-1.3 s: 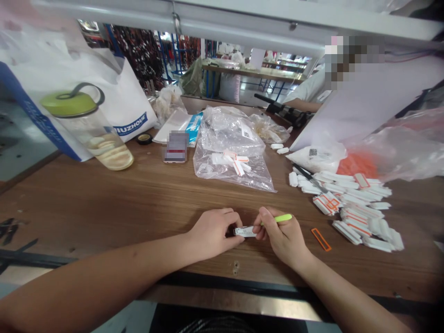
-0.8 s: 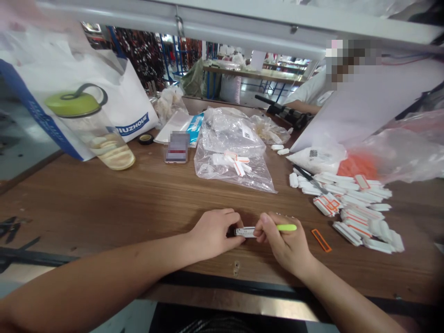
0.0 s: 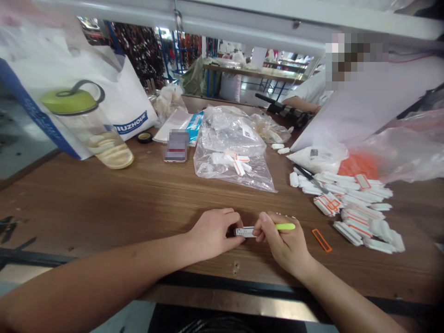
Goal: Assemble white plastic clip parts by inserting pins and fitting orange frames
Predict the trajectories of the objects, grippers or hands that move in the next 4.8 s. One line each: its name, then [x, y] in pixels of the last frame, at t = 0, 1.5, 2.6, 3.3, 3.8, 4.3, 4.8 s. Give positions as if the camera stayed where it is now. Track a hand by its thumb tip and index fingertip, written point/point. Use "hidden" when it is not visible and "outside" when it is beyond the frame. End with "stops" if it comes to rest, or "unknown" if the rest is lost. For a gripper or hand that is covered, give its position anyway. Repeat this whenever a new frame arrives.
lime-green handled tweezers: [277, 227] [281, 226] [280, 224] [280, 228] [280, 226] [273, 236] [281, 225]

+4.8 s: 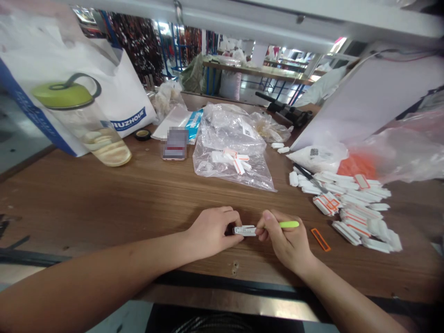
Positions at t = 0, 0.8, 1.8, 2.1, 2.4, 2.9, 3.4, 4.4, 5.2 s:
lime-green handled tweezers: [281, 225] [283, 225] [277, 226] [284, 224] [282, 225] [284, 223] [281, 222] [284, 222] [272, 232]

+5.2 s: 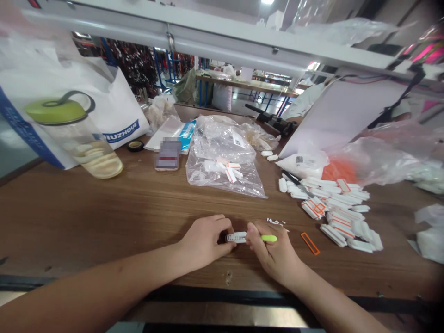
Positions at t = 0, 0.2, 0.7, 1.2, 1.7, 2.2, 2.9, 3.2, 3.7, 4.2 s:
lime-green handled tweezers: [263, 238] [267, 234] [269, 238] [270, 232] [274, 227] [274, 228] [272, 232] [276, 232] [276, 230] [269, 230]
right hand: [249, 227]/[253, 246] [253, 226]/[254, 245] [254, 227]/[255, 245] [256, 221]/[254, 240] [258, 216]/[255, 236] [257, 219]/[255, 237] [255, 222]/[254, 241] [257, 221]/[254, 240] [259, 220]/[256, 239] [254, 220]/[254, 240]

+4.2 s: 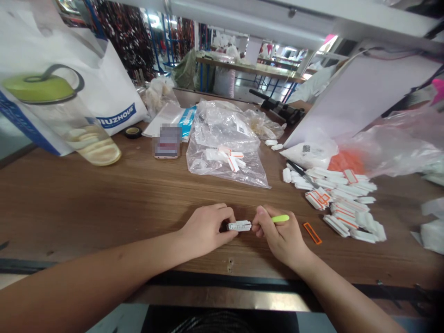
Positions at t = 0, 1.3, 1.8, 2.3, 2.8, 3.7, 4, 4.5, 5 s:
lime-green handled tweezers: [273, 220] [282, 214] [280, 215] [282, 222] [278, 223] [279, 220] [277, 220] [279, 220] [282, 221]
right hand: [258, 210]/[257, 230] [265, 204]/[260, 223] [263, 205]/[258, 224] [262, 211]/[259, 230] [260, 212]/[259, 231] [262, 209]/[259, 227] stops

